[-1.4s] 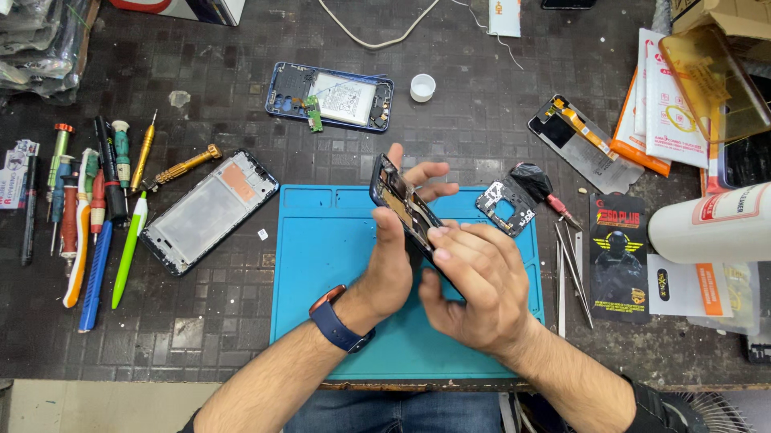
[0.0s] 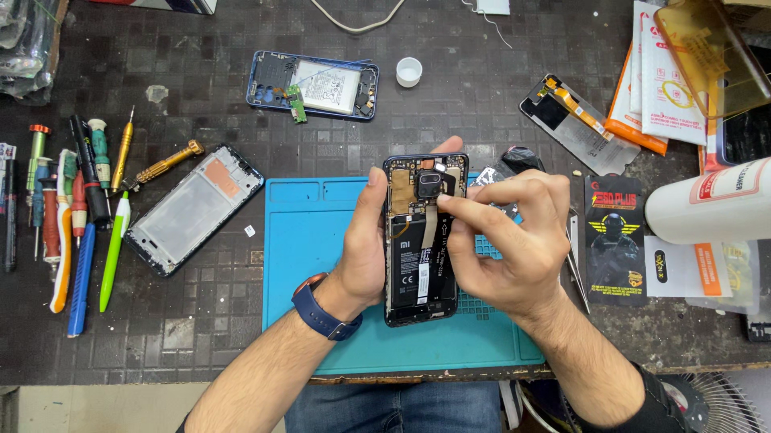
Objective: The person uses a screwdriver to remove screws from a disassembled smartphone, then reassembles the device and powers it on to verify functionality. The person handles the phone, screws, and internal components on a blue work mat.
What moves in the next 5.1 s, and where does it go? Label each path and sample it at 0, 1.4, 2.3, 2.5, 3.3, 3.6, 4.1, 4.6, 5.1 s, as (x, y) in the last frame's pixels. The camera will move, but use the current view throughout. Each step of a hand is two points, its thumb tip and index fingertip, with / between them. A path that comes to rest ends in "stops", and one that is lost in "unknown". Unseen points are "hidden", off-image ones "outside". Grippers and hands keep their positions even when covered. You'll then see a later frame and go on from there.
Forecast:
Redmi smartphone with open back: (423, 239) (403, 221) (421, 238) (420, 238) (415, 233) (413, 229) (379, 201) (383, 192) (395, 184)
left hand: (375, 163)/(456, 143) (356, 148)/(429, 130) (399, 168)/(457, 160) (400, 168)/(458, 158) (378, 164)/(444, 148) (367, 161)/(437, 144) (314, 170)/(355, 123) (334, 183)/(347, 124) (366, 191)/(359, 133)
right hand: (465, 212)/(447, 197) (478, 189)/(482, 184) (437, 216)/(439, 205) (441, 207)/(445, 201) (427, 226)/(414, 202) (427, 225)/(416, 203) (399, 283)/(412, 229) (421, 238)/(418, 203) (440, 222)/(428, 192)

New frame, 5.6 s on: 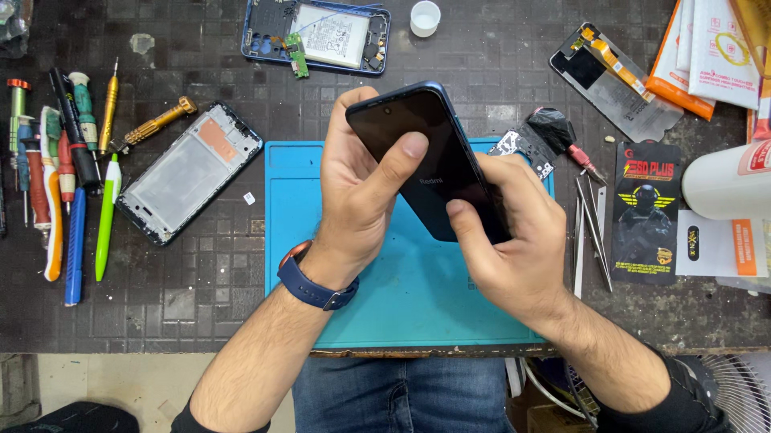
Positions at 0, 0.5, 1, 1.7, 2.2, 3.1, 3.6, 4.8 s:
Redmi smartphone with open back: (428, 165) (419, 171) (416, 181) (416, 190) (417, 190) (418, 190) (415, 192) (420, 207)
left hand: (416, 142)/(390, 112) (414, 133)/(392, 104) (415, 136)/(404, 103) (417, 140)/(406, 111) (419, 142)/(400, 132) (419, 141)/(400, 127) (417, 141)/(398, 127) (423, 149)/(404, 132)
right hand: (456, 201)/(460, 164) (448, 205)/(443, 158) (443, 212)/(438, 171) (440, 218)/(437, 176) (440, 218)/(437, 177) (442, 221)/(441, 178) (455, 224)/(441, 181) (464, 223)/(448, 194)

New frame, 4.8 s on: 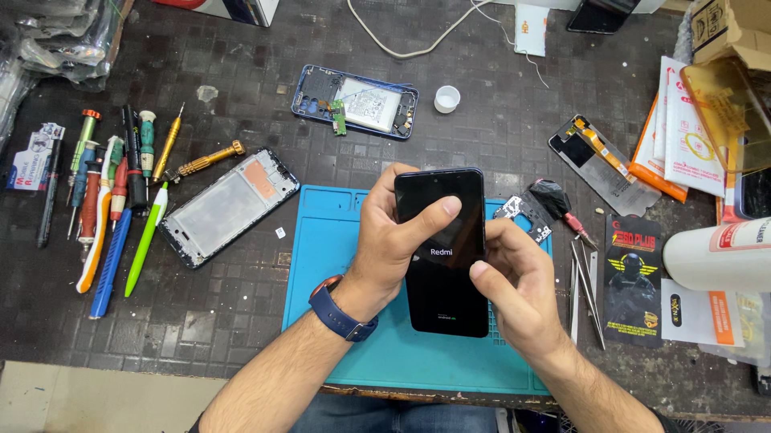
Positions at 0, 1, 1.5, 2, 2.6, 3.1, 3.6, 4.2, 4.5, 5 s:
Redmi smartphone with open back: (442, 251) (443, 269) (443, 267) (442, 269) (443, 272) (443, 274) (443, 274) (439, 274) (436, 268) (422, 262)
left hand: (451, 204)/(434, 190) (452, 215)/(437, 201) (454, 213)/(439, 198) (452, 212)/(438, 200) (454, 211)/(439, 199) (454, 212)/(439, 200) (453, 213)/(439, 201) (446, 207)/(433, 180) (437, 196)/(424, 172) (399, 184)/(402, 167)
right hand: (478, 268)/(464, 244) (475, 275)/(466, 258) (476, 274)/(465, 255) (475, 277)/(464, 257) (474, 278)/(464, 257) (474, 279)/(463, 256) (474, 280)/(463, 258) (471, 296)/(460, 256) (453, 311)/(453, 244) (428, 362)/(428, 241)

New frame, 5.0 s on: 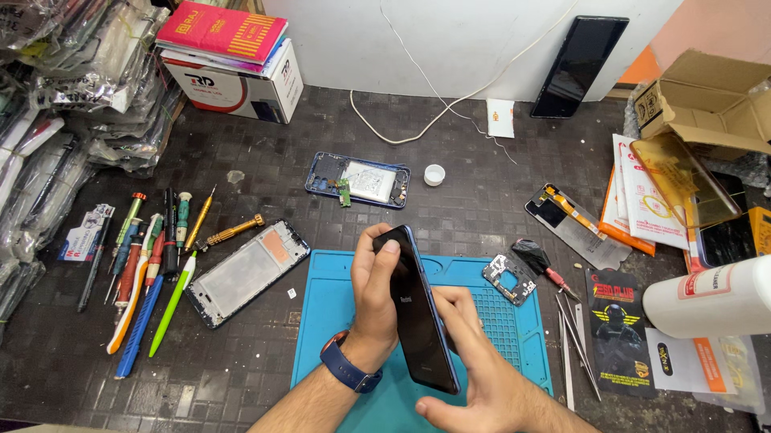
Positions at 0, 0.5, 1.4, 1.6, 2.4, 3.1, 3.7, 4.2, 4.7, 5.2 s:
Redmi smartphone with open back: (416, 309) (414, 317) (412, 325) (413, 325) (409, 325) (409, 327) (409, 321) (420, 298) stops
left hand: (393, 243)/(395, 230) (383, 246)/(390, 232) (380, 248)/(394, 235) (381, 249)/(394, 236) (380, 247)/(395, 242) (379, 245)/(398, 245) (366, 239)/(415, 232) (376, 235)/(433, 223) stops
right hand: (426, 406)/(420, 290) (422, 402)/(415, 293) (413, 410)/(411, 295) (413, 410)/(411, 297) (406, 412)/(409, 297) (407, 411)/(410, 296) (418, 398)/(407, 302) (427, 375)/(415, 318) (469, 327)/(459, 304) (497, 277)/(522, 248)

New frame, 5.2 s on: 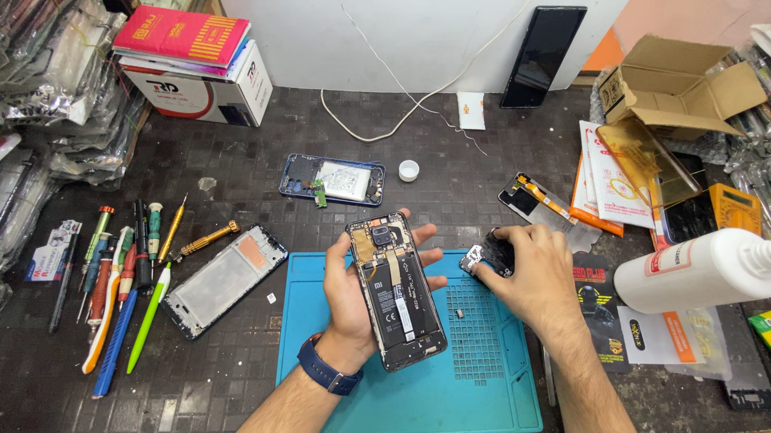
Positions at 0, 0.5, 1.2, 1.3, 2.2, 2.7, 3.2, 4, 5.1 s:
Redmi smartphone with open back: (396, 291) (400, 293) (400, 295) (400, 297) (405, 300) (407, 303) (417, 311) (385, 275) (398, 297)
black motherboard cover with graphite sheet: (492, 256) (485, 257) (502, 253) (507, 252) (506, 238) (496, 240) (443, 279) (549, 272) (517, 349)
left hand: (346, 233)/(407, 211) (348, 234)/(412, 214) (349, 237)/(413, 217) (350, 237)/(414, 217) (361, 238)/(421, 225) (362, 239)/(425, 225) (384, 244)/(444, 239) (343, 221)/(408, 203) (358, 232)/(420, 213)
right hand: (474, 266)/(498, 236) (473, 277)/(479, 236) (480, 248)/(501, 257) (484, 243)/(506, 256) (523, 234)/(515, 226) (508, 239)/(516, 209) (466, 274)/(461, 242) (539, 231)/(526, 226) (467, 315)/(475, 308)

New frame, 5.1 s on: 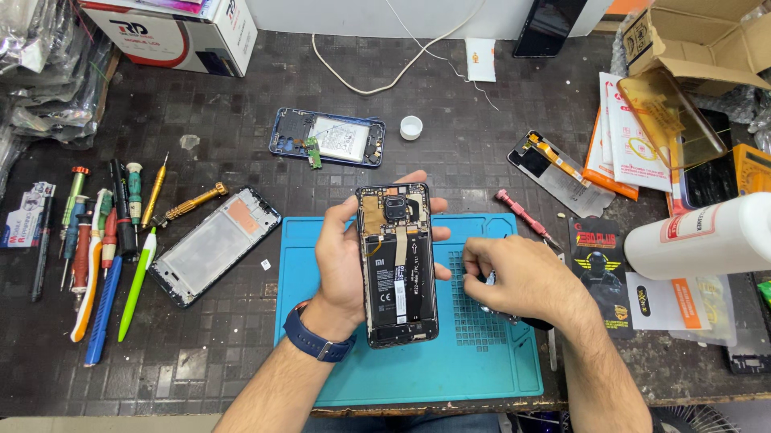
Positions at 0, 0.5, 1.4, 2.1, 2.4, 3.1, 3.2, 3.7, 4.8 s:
Redmi smartphone with open back: (398, 265) (392, 260) (392, 256) (420, 231) (417, 237) (414, 238) (414, 238) (398, 237) (398, 262)
black motherboard cover with graphite sheet: (520, 318) (490, 296) (532, 288) (532, 288) (532, 288) (532, 288) (532, 288) hidden (508, 251)
left hand: (353, 194)/(422, 173) (340, 195)/(415, 175) (332, 201)/(387, 174) (395, 205)/(394, 183) (398, 207)/(395, 187) (398, 206)/(390, 185) (399, 205)/(391, 186) (373, 194)/(389, 184) (365, 193)/(394, 205)
right hand: (469, 283)/(477, 276) (466, 248)/(470, 258) (451, 254)/(459, 226) (450, 252)/(460, 208) (446, 252)/(453, 208) (441, 255)/(452, 208) (440, 255)/(452, 208) (450, 255)/(442, 220) (520, 242)/(523, 218)

